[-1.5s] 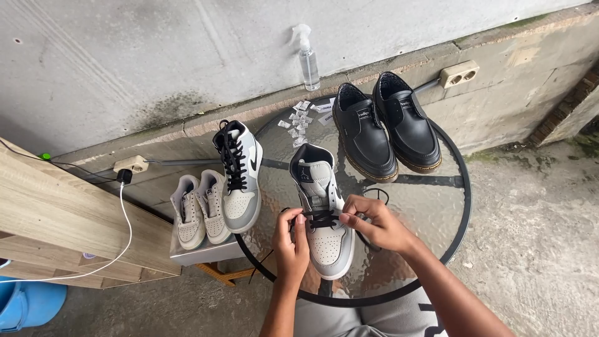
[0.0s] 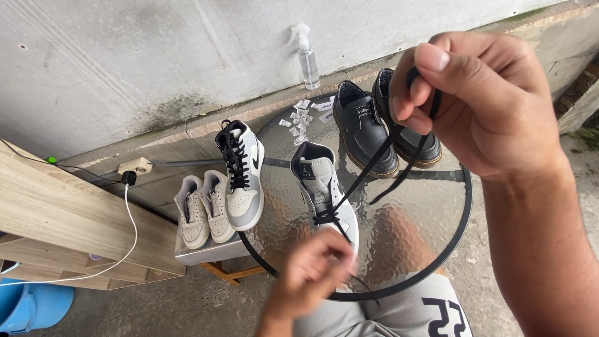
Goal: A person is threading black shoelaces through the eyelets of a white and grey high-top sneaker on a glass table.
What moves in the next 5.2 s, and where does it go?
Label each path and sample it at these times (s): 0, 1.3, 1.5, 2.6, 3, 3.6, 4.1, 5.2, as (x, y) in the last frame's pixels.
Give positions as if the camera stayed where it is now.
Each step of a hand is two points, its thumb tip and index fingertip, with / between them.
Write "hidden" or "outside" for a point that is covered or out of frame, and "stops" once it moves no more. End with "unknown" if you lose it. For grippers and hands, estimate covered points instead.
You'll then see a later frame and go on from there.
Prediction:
black shoelace: (344, 198) (328, 202) (329, 204) (330, 193) (327, 199) (325, 200) (332, 219) (322, 216)
left hand: (350, 264)/(352, 259) (429, 80)/(439, 81) (467, 86)/(445, 104) (332, 209)/(330, 204) (325, 206)/(323, 203) (323, 205)/(323, 205) (332, 218)/(332, 213) (309, 211)/(319, 210)
right hand: (426, 53)/(420, 102) (354, 140)/(353, 173) (352, 142)/(350, 176) (321, 38)/(324, 61) (312, 71)/(310, 84) (308, 115)/(303, 120) (323, 172)/(312, 168) (325, 208)/(321, 202)

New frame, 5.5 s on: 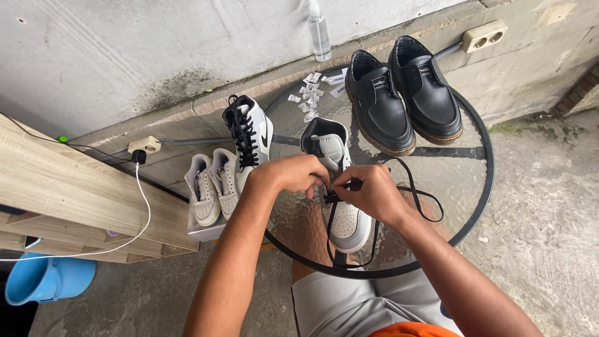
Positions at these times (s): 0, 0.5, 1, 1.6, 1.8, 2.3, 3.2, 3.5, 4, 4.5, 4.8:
black shoelace: (334, 197) (331, 215) (364, 186) (332, 202) (334, 193) (332, 196) (336, 192) (342, 188) (337, 190) stops
left hand: (320, 185)/(330, 191) (322, 185)/(327, 194) (322, 183)/(324, 193) (319, 193)/(335, 178) (322, 193)/(329, 185) (320, 191)/(324, 186) (325, 197)/(324, 186) (324, 200)/(326, 187) (319, 197)/(322, 187) (329, 189)/(335, 147) (322, 197)/(326, 187)
right hand: (337, 189)/(335, 184) (325, 193)/(323, 189) (317, 198)/(316, 198) (321, 193)/(328, 184) (338, 183)/(331, 186) (333, 188)/(325, 186) (348, 180)/(341, 181) (363, 174)/(354, 174) (367, 194)/(367, 194) (357, 193)/(320, 163) (342, 171)/(329, 157)

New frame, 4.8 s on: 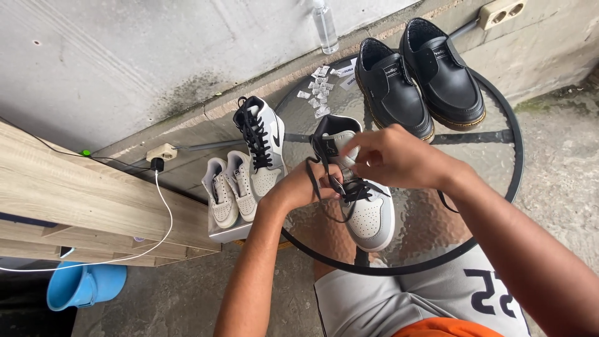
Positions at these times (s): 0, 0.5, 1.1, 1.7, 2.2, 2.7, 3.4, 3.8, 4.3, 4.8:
left hand: (338, 196)/(341, 186) (341, 200)/(345, 179) (343, 202)/(337, 190) (343, 202)/(336, 191) (338, 195)/(348, 180) (332, 194)/(345, 181) (330, 194)/(348, 164) (336, 199)/(346, 183) (329, 195)/(347, 172) (336, 193)/(344, 183)
right hand: (357, 170)/(342, 156) (352, 184)/(356, 184) (380, 172)/(376, 164) (353, 185)/(359, 185) (374, 174)/(372, 170) (355, 183)/(362, 178) (371, 178)/(374, 173) (356, 187)/(351, 177) (356, 179)/(358, 175) (356, 184)/(349, 180)

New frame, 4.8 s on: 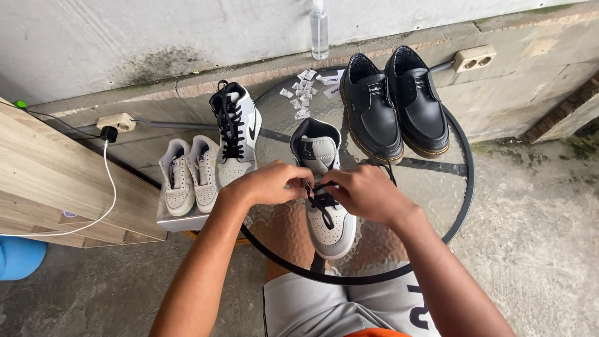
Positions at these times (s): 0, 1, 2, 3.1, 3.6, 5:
right hand: (331, 190)/(324, 184) (318, 188)/(327, 189) (330, 188)/(333, 186) (361, 189)/(361, 194) (320, 198)/(326, 197) (324, 192)/(328, 191)

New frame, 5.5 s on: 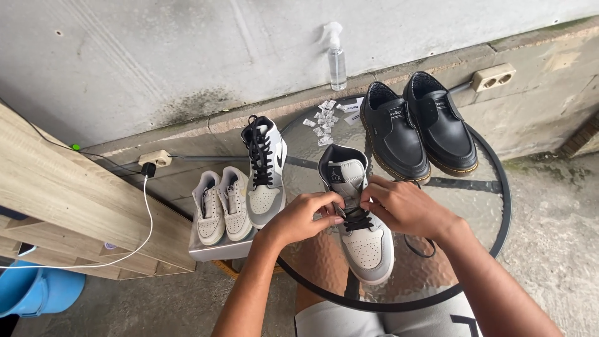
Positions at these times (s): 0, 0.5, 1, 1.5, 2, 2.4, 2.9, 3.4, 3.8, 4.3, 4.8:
left hand: (341, 220)/(346, 208) (348, 222)/(353, 213) (349, 222)/(351, 215) (347, 220)/(350, 216) (342, 224)/(345, 214) (351, 218)/(350, 215) (352, 219)/(352, 214) (352, 222)/(347, 219) (350, 221)/(347, 218) (356, 223)/(350, 216) (344, 213)/(349, 215)
right hand: (365, 205)/(368, 204) (361, 201)/(366, 201) (365, 204)/(369, 206) (364, 206)/(368, 206) (368, 201)/(372, 203) (371, 206)/(372, 206) (369, 213)/(368, 208) (369, 213)/(364, 212) (364, 213)/(364, 212) (380, 211)/(376, 207) (390, 199)/(384, 200)

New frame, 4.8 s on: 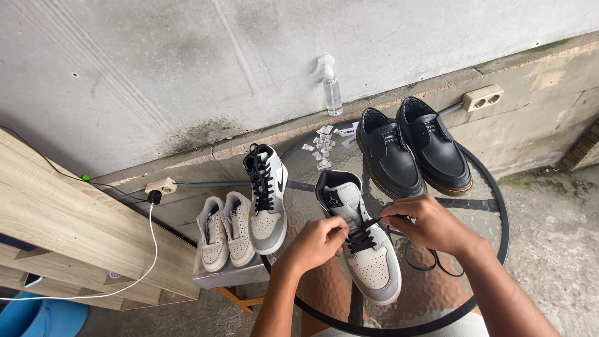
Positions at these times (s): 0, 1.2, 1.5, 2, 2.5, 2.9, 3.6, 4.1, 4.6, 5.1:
black shoelace: (361, 236) (363, 225) (366, 224) (362, 229) (422, 241) (374, 224) (377, 223) (366, 227) (360, 230) (366, 231)
left hand: (343, 233)/(349, 236) (348, 207)/(349, 201) (322, 187)/(326, 179) (353, 190)/(365, 187) (431, 217)/(449, 191) (367, 215)/(373, 210) (360, 202)/(364, 196) (292, 186)/(300, 182) (274, 173)/(287, 177) (290, 164)/(301, 169)
right hand: (387, 219)/(381, 220) (375, 216)/(393, 223) (377, 223)/(385, 226) (387, 227)/(379, 221) (394, 232)/(388, 233) (420, 207)/(420, 212) (495, 203)/(484, 196) (387, 209)/(378, 214) (367, 235)/(371, 237) (363, 225)/(365, 229)

